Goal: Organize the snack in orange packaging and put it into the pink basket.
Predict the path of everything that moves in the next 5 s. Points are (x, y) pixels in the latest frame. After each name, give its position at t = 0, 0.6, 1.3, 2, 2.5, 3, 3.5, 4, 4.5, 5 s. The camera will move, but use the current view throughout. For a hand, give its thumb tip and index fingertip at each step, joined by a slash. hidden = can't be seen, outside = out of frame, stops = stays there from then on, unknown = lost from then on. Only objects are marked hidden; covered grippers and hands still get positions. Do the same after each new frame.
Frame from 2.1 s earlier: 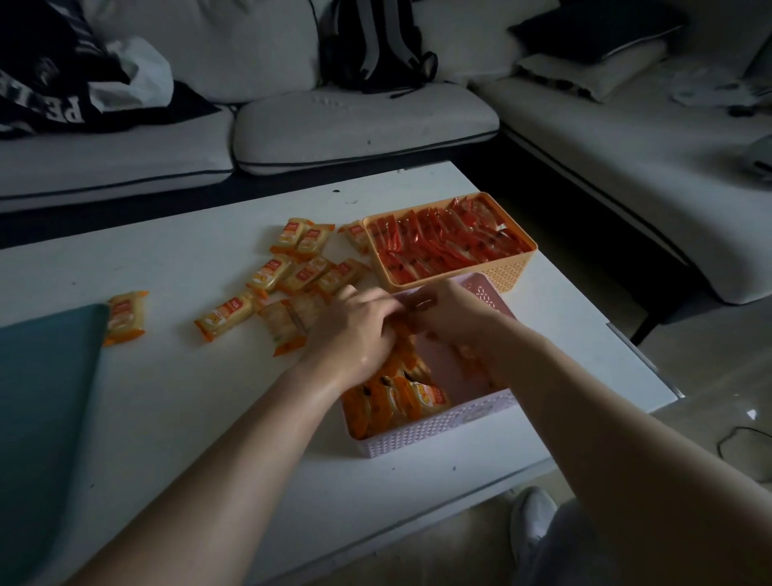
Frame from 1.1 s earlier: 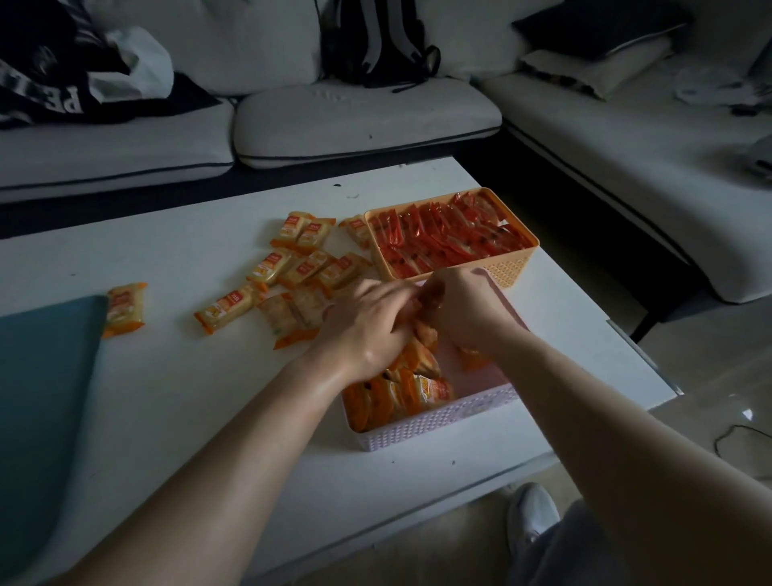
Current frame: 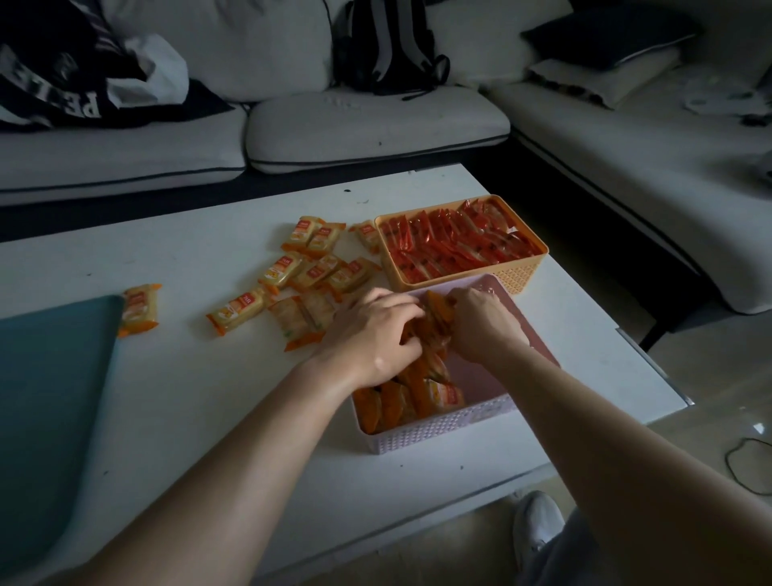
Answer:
orange snack packet: (238, 311) (228, 316) (226, 323) (185, 315) (216, 299) hidden hidden hidden hidden hidden
bunch of orange snack packets: (314, 301) (314, 301) (296, 304) (312, 297) (296, 285) (301, 276) (229, 328) (271, 290) (498, 363) (498, 363)
left hand: (420, 335)/(425, 307) (241, 322)/(253, 310) (227, 342)/(222, 328) (199, 335)/(172, 308) (236, 326)/(205, 294) (300, 264)/(284, 259) (229, 302)/(241, 308) (272, 257)/(299, 261) (504, 291)/(446, 271) (405, 352)/(407, 335)
right hand: (452, 316)/(446, 312) (268, 336)/(270, 311) (262, 339)/(288, 316) (283, 323)/(324, 294) (270, 304)/(324, 274) (287, 269)/(326, 276) (213, 307)/(236, 302) (259, 261)/(280, 253) (485, 268)/(501, 259) (475, 332)/(467, 307)

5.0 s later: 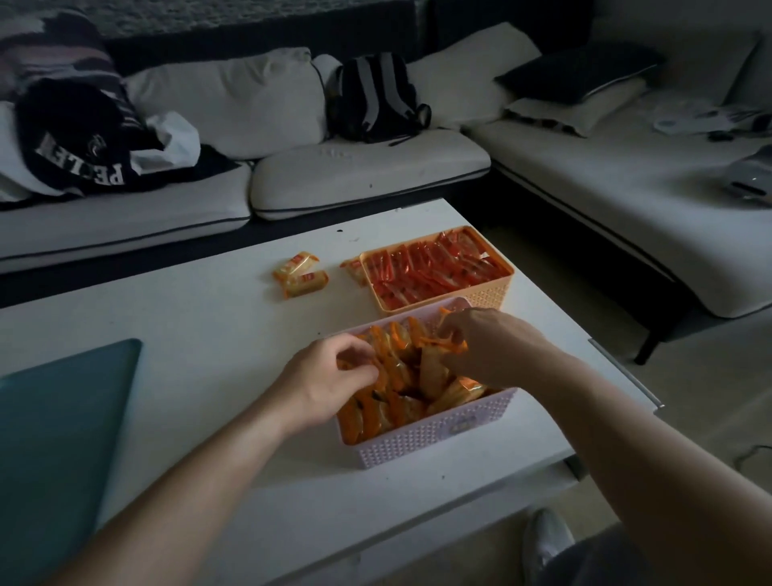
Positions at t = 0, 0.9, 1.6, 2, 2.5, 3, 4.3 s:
orange snack packet: (435, 365) (418, 350) (411, 351) (409, 359) (410, 356) (420, 363) hidden
orange snack packet: (458, 394) (458, 394) (461, 391) (448, 388) (445, 370) (444, 382) (444, 396)
left hand: (378, 369)/(379, 354) (402, 337)/(421, 322) (426, 357)/(420, 339) (406, 345)/(414, 333) (403, 358)/(424, 342) (447, 373)/(448, 339) (450, 382)/(447, 365)
right hand: (440, 348)/(435, 326) (421, 347)/(427, 347) (460, 392)/(441, 374) (431, 353)/(457, 357) (437, 351)/(421, 340) (447, 355)/(438, 338) (469, 340)/(446, 342)

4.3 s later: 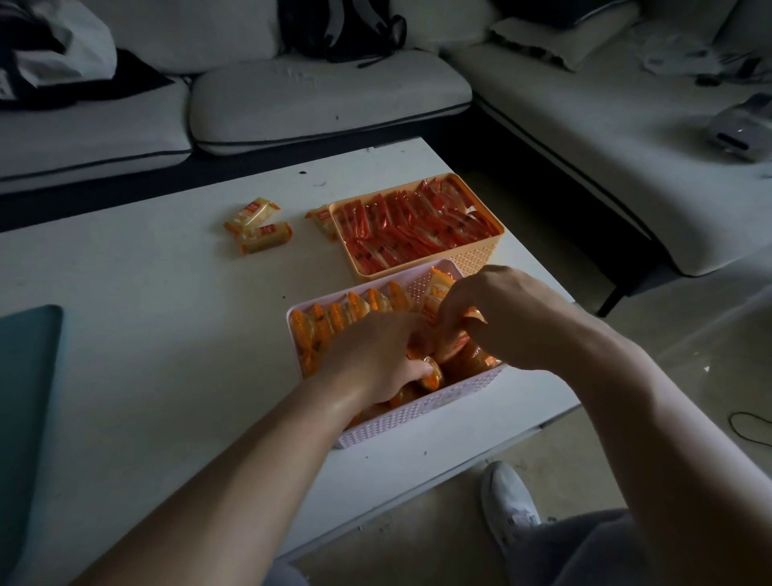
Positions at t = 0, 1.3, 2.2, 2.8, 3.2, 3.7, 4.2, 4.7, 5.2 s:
orange snack packet: (428, 372) (402, 382) (407, 384) hidden hidden hidden hidden hidden hidden
orange snack packet: (454, 337) (431, 357) (431, 367) (431, 367) (431, 367) (431, 367) hidden hidden hidden
orange snack packet: (438, 294) (438, 294) (435, 304) (439, 272) (438, 281) (434, 289) (425, 299) hidden hidden
left hand: (437, 360)/(433, 340) (403, 372)/(412, 359) (425, 354)/(416, 355) (386, 299)/(404, 273) (406, 309)/(420, 256) (415, 282)/(416, 265) (416, 305)/(433, 275) (412, 297)/(418, 287) (419, 281)/(427, 266)
right hand: (462, 315)/(435, 318) (443, 342)/(445, 337) (466, 278)/(452, 270) (441, 251)/(426, 233) (457, 261)/(436, 258) (436, 273)/(425, 262) (452, 280)/(424, 242) (440, 297)/(437, 280) (433, 270)/(446, 259)

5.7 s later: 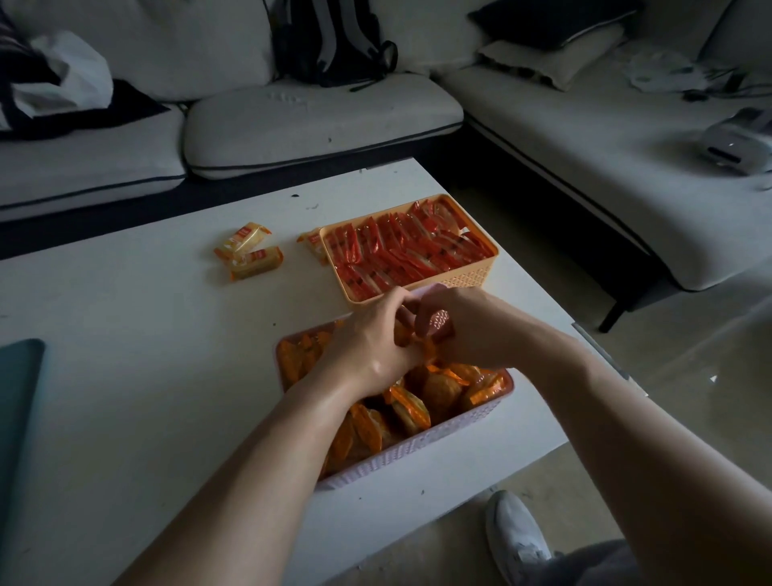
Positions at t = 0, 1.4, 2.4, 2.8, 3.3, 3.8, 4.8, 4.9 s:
orange snack packet: (425, 352) (420, 368) hidden hidden hidden hidden hidden hidden
orange snack packet: hidden (459, 343) (455, 353) (441, 351) (436, 360) hidden hidden hidden
orange snack packet: hidden (485, 389) (485, 389) (485, 389) (485, 389) (472, 376) (448, 386) (454, 389)
left hand: (431, 340)/(427, 300) (438, 409)/(407, 346) (432, 386)/(426, 345) (424, 357)/(416, 349) (451, 374)/(441, 340) (445, 374)/(439, 340) (430, 360)/(441, 351) (427, 358)/(439, 348)
right hand: (437, 343)/(412, 321) (460, 295)/(457, 286) (466, 335)/(444, 330) (459, 334)/(445, 332) (468, 340)/(452, 334) (481, 346)/(468, 342) (459, 357)/(457, 369) (467, 333)/(467, 342)

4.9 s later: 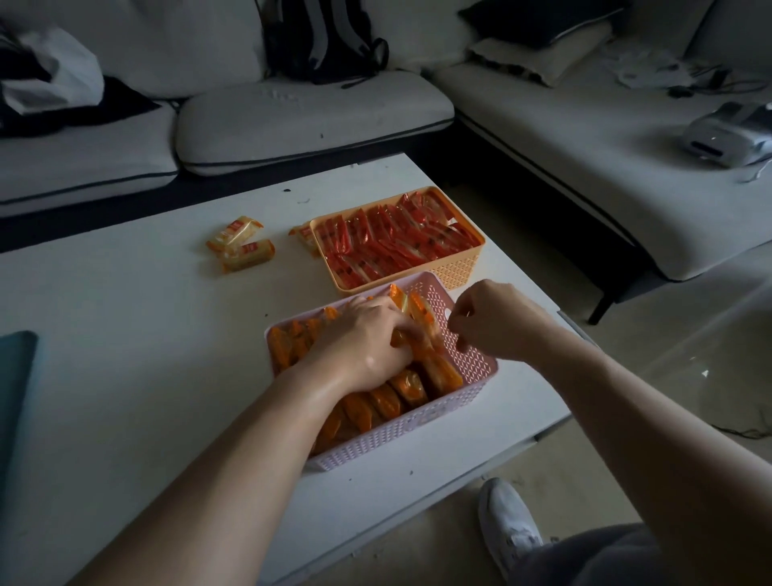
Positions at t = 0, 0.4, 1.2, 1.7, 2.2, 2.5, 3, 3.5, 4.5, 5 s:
small bunch of orange snack packets: (241, 244) (241, 244) (241, 244) (241, 244) (241, 244) (241, 244) (241, 244) (244, 241) (317, 252) (344, 324)
orange snack packet: (419, 309) (415, 303) (424, 302) (408, 294) (430, 290) (419, 308) hidden hidden hidden hidden
left hand: (413, 342)/(426, 333) (408, 328)/(414, 298) (398, 333)/(402, 322) (396, 333)/(397, 303) (396, 333)/(398, 304) (404, 334)/(400, 306) (320, 273)/(326, 268) (253, 274)/(237, 225) (278, 192)/(302, 238) (359, 316)/(306, 287)
right hand: (453, 318)/(454, 328) (425, 298)/(416, 277) (432, 280)/(417, 264) (422, 272)/(413, 271) (430, 278)/(416, 262) (418, 287)/(414, 272) (353, 268)/(353, 269) (263, 245)/(284, 221) (302, 229)/(323, 242) (394, 277)/(391, 289)

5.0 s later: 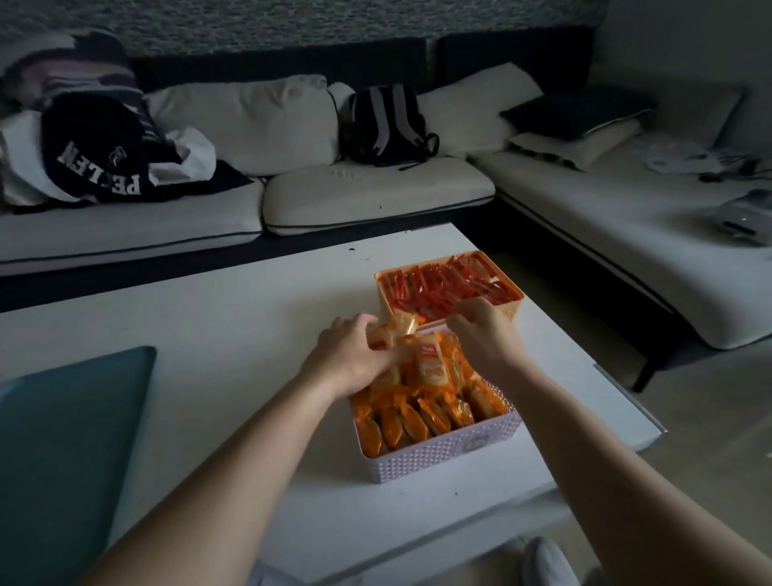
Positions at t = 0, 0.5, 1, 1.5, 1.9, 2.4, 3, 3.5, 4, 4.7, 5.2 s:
orange snack packet: (431, 361) (429, 371) (521, 354) (510, 392) (506, 402) hidden hidden hidden hidden hidden hidden
orange snack packet: hidden hidden hidden (433, 342) (431, 355) (444, 362) (507, 326) (495, 356) (486, 366) hidden hidden
orange snack packet: hidden hidden (404, 329) (404, 329) (404, 329) (404, 329) (404, 329) (404, 329) (414, 319) (538, 328) (525, 365)
left hand: (424, 341)/(377, 321) (426, 323)/(409, 314) (484, 382)/(498, 367) (477, 388)/(494, 382) (443, 361)/(432, 329) (452, 351)/(436, 327) (457, 365)/(479, 366) (466, 363)/(474, 364) (425, 336)/(405, 292) (516, 387)/(520, 357) (488, 384)/(495, 381)
right hand: (450, 315)/(447, 325) (428, 347)/(411, 315) (537, 350)/(520, 335) (516, 373)/(485, 375) (498, 387)/(482, 359) (447, 349)/(438, 317) (504, 333)/(496, 292) (496, 353)/(476, 328) (483, 325)/(475, 315) (535, 301)/(544, 301) (514, 348)/(519, 331)

